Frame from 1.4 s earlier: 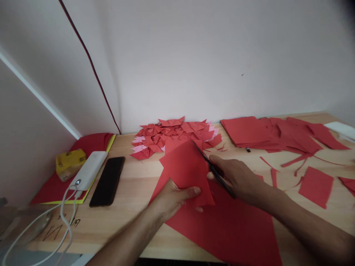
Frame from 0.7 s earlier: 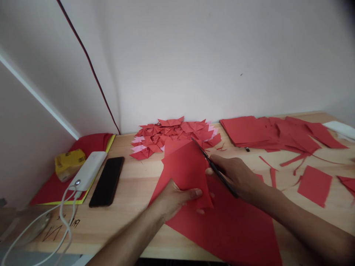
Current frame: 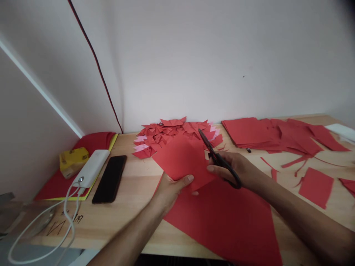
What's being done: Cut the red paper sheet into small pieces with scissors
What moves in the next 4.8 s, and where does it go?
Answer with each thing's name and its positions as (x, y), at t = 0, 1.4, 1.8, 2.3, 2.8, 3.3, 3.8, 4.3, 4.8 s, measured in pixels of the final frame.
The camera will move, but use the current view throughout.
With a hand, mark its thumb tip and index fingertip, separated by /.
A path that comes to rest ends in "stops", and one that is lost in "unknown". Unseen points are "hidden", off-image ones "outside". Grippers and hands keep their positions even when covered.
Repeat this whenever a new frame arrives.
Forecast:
black-handled scissors: (217, 157) (271, 131) (268, 126) (242, 165) stops
small red paper piece: (183, 161) (240, 131) stops
long red paper strip: (174, 143) (174, 143) (186, 172) (189, 175) (205, 167) (251, 187) (198, 197) (189, 185) (189, 181)
left hand: (195, 177)/(191, 163) (187, 169)/(190, 166) (169, 159)/(166, 150) (174, 158)/(166, 143) (189, 146)/(185, 145) (198, 181)/(221, 184) (179, 220)/(185, 217) (171, 199)/(163, 179) (172, 194)/(175, 190)
right hand: (207, 168)/(214, 169) (257, 135)/(273, 141) (262, 134)/(274, 138) (244, 165)/(252, 167) unknown

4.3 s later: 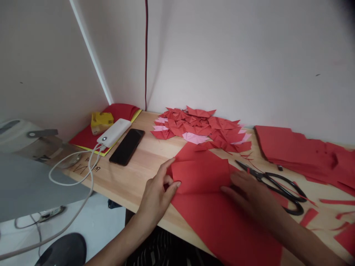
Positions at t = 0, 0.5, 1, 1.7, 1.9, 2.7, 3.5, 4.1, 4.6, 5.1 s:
left hand: (177, 182)/(174, 161) (179, 178)/(183, 176) (180, 179)/(186, 179) (178, 179)/(184, 175) (177, 179)/(184, 174) (176, 178)/(183, 176) (177, 175)/(182, 173) (178, 175)/(182, 171) (176, 176)/(182, 172) (175, 178)/(182, 175)
right hand: (224, 184)/(234, 196) (227, 180)/(229, 185) (227, 182)/(231, 186) (225, 178)/(227, 183) (225, 177)/(228, 182) (223, 180)/(229, 186) (220, 175)/(225, 185) (220, 176)/(226, 186) (220, 176)/(226, 186) (222, 176)/(225, 176)

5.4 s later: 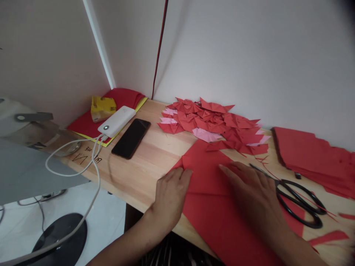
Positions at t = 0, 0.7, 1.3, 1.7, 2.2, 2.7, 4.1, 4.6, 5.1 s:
left hand: (184, 176)/(190, 175) (235, 217)/(230, 189) (232, 244)/(222, 197) (194, 230)/(190, 192) (189, 221)/(188, 192) (188, 220)/(189, 192) (196, 220)/(195, 191) (192, 195)/(193, 177) (190, 189)/(196, 185)
right hand: (241, 184)/(223, 168) (234, 184)/(218, 169) (236, 182)/(219, 169) (240, 182)/(220, 168) (192, 231)/(185, 201) (223, 227)/(228, 198) (194, 230)/(194, 196) (233, 200)/(226, 185) (214, 190)/(213, 182)

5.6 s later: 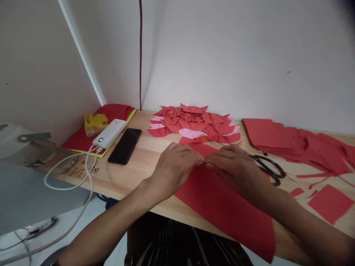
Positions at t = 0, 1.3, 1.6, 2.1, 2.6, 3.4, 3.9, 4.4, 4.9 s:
long red paper strip: (201, 153) (206, 173) (205, 171) (202, 170) (201, 167) (199, 176) (198, 175) (209, 161) (207, 170)
left hand: (197, 161)/(201, 164) (201, 143)/(199, 147) (206, 152)/(202, 152) (201, 150)/(200, 151) (196, 139)/(195, 143) (192, 148)/(199, 143) (182, 133)/(197, 121) (193, 133)/(194, 130) (203, 149)/(199, 149)
right hand: (210, 163)/(207, 169) (218, 165)/(234, 175) (216, 164)/(227, 175) (215, 160)/(229, 171) (221, 157)/(235, 173) (216, 168)/(228, 182) (216, 168)/(227, 182) (227, 154)/(237, 170) (220, 156)/(220, 163)

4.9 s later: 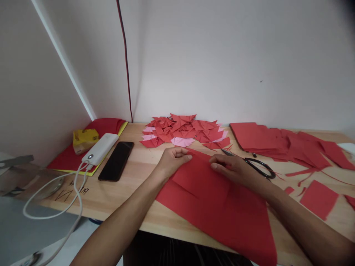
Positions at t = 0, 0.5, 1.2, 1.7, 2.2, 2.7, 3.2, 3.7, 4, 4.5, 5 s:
black-handled scissors: (252, 163) (252, 163) (252, 163) (252, 163) (252, 163) (252, 163) (252, 163) (252, 163) (252, 163) (252, 163) (246, 168)
long red paper strip: (201, 179) (203, 182) (201, 178) (201, 161) (214, 155) (210, 151) (212, 151) (212, 157) (211, 160) (210, 161) (196, 148)
left hand: (195, 158)/(191, 157) (195, 156)/(191, 163) (188, 148)/(181, 159) (180, 140)/(186, 149) (190, 149)/(191, 150) (200, 166)/(199, 142) (198, 163)/(199, 147) (199, 166)/(198, 148) (197, 162)/(196, 147) (198, 164)/(199, 156) (186, 152)/(186, 145)
right hand: (212, 164)/(213, 170) (208, 164)/(219, 174) (210, 162)/(226, 171) (221, 155)/(216, 155) (226, 152)/(226, 147) (228, 146)/(227, 146) (229, 146)/(227, 146) (227, 149)/(225, 150) (228, 150)/(225, 151) (223, 154)/(219, 155) (233, 153)/(235, 154)

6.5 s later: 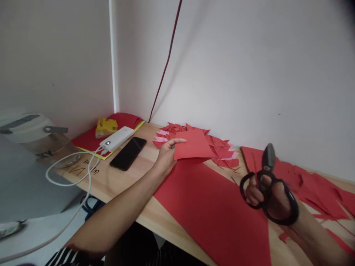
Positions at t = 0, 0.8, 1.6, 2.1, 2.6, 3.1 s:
black-handled scissors: (266, 185) (233, 202) (228, 200) (231, 195) (234, 192) (236, 190)
long red paper strip: (193, 145) (195, 150) (198, 152) (200, 154) (202, 153) (202, 152)
left hand: (188, 147)/(184, 141) (191, 150)/(189, 145) (191, 152)/(190, 147) (192, 149)/(191, 148) (198, 154)/(197, 151) (198, 154)/(196, 150)
right hand: (278, 179)/(252, 186) (247, 197)/(215, 221) (239, 194)/(214, 215) (244, 188)/(216, 208) (246, 186)/(219, 204) (246, 186)/(225, 206)

